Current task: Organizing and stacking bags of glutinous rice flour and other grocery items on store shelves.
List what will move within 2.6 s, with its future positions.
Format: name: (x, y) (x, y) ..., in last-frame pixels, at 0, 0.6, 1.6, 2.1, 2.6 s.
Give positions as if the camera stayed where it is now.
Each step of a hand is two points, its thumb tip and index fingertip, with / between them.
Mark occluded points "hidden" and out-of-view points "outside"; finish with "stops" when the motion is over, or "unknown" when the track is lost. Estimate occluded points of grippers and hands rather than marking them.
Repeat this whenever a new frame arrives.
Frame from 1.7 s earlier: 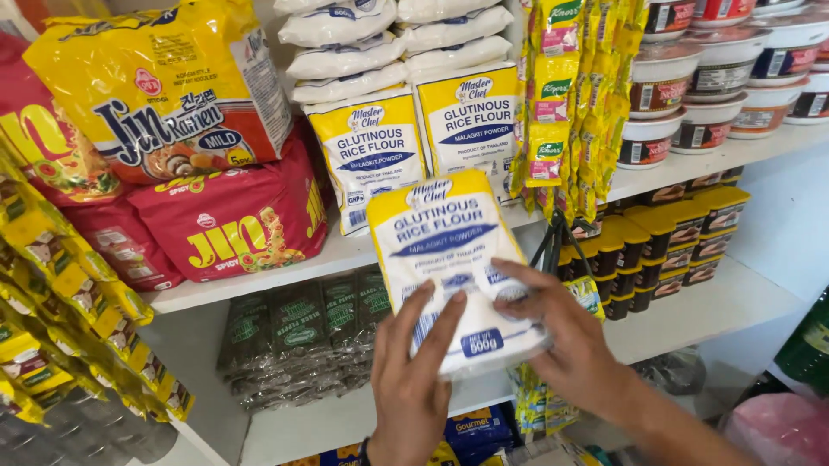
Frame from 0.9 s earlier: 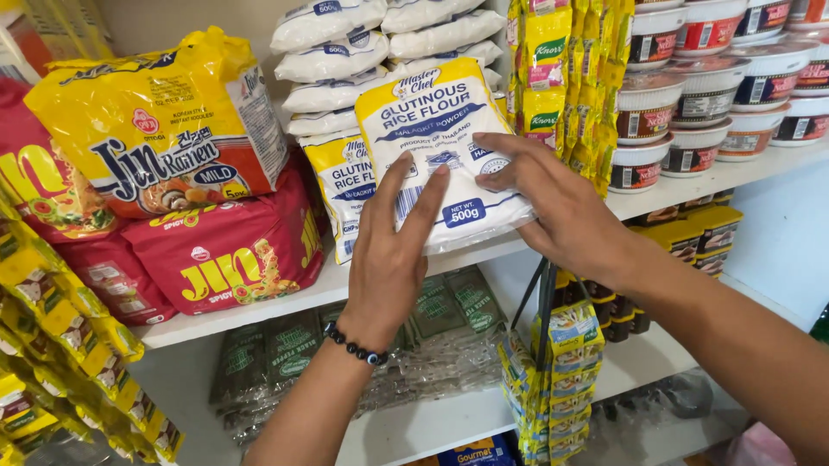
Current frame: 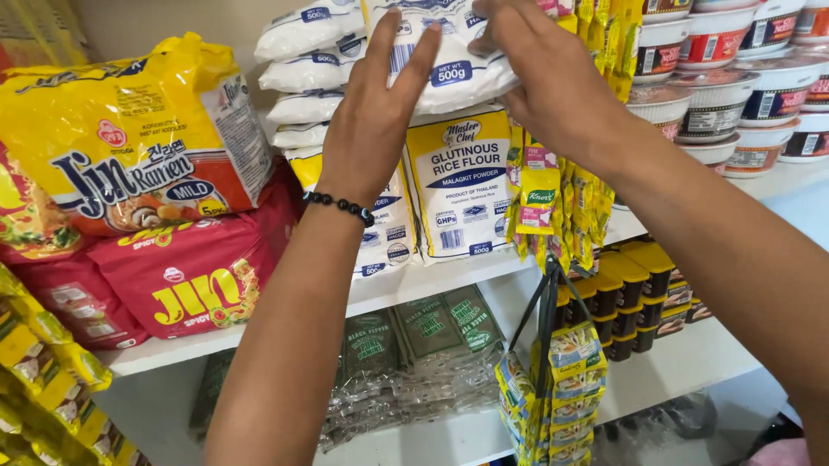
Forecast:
white and yellow glutinous rice flour bag: (443, 47) (436, 26) (436, 19) hidden hidden
left hand: (395, 90)/(435, 26) (380, 53)/outside unknown
right hand: (511, 79)/(477, 13) (511, 34)/(482, 4) (446, 61)/(430, 38) (443, 58)/(419, 30) (439, 51)/(423, 15)

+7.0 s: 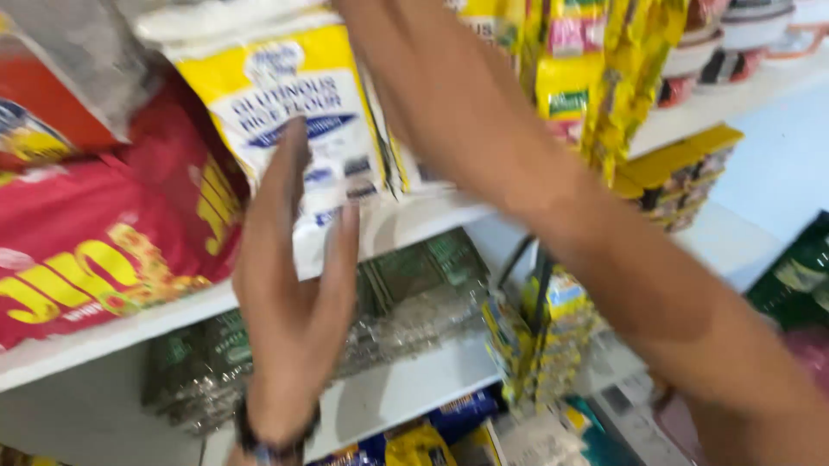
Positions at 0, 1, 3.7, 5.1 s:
white and yellow glutinous rice flour bag: hidden (478, 454) (494, 450) (210, 242)
left hand: (345, 207)/(292, 142) outside unknown
right hand: (368, 60)/outside outside/(508, 456) outside/(531, 459) (338, 315)/(370, 297)

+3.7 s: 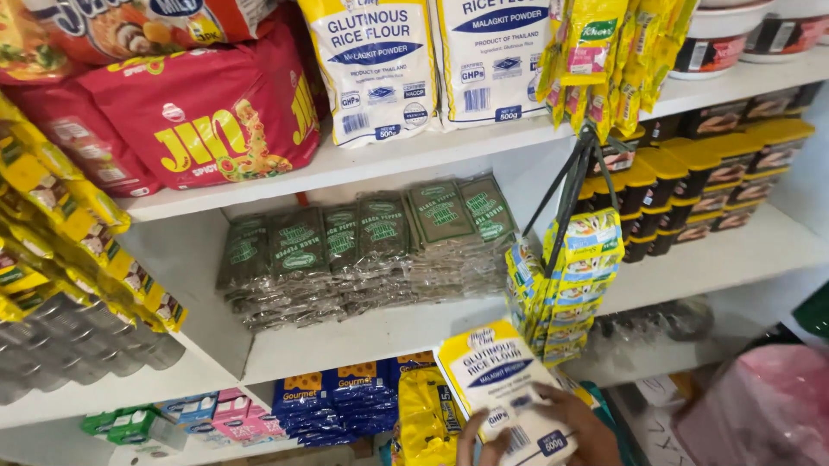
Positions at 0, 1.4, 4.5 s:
white and yellow glutinous rice flour bag: (505, 395) (343, 104) outside
right hand: (540, 428)/(538, 408) (406, 175)/(431, 153) outside

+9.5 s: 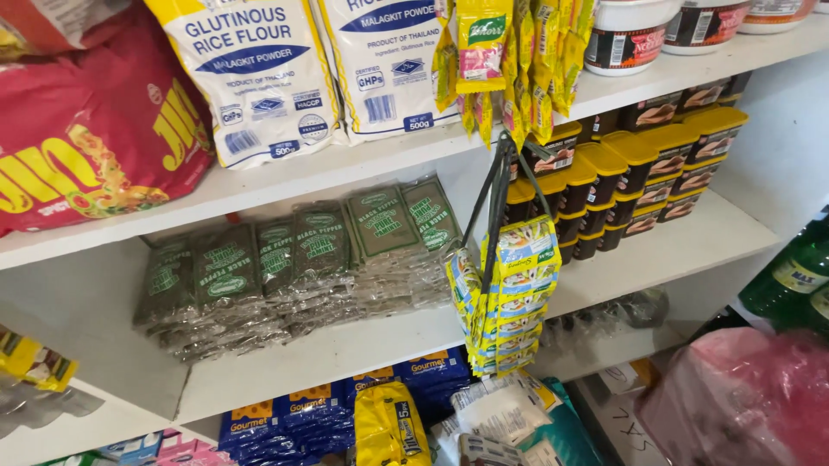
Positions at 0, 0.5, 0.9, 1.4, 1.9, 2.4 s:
white and yellow glutinous rice flour bag: hidden (453, 430) (434, 414) (429, 408) (396, 387) (355, 308)

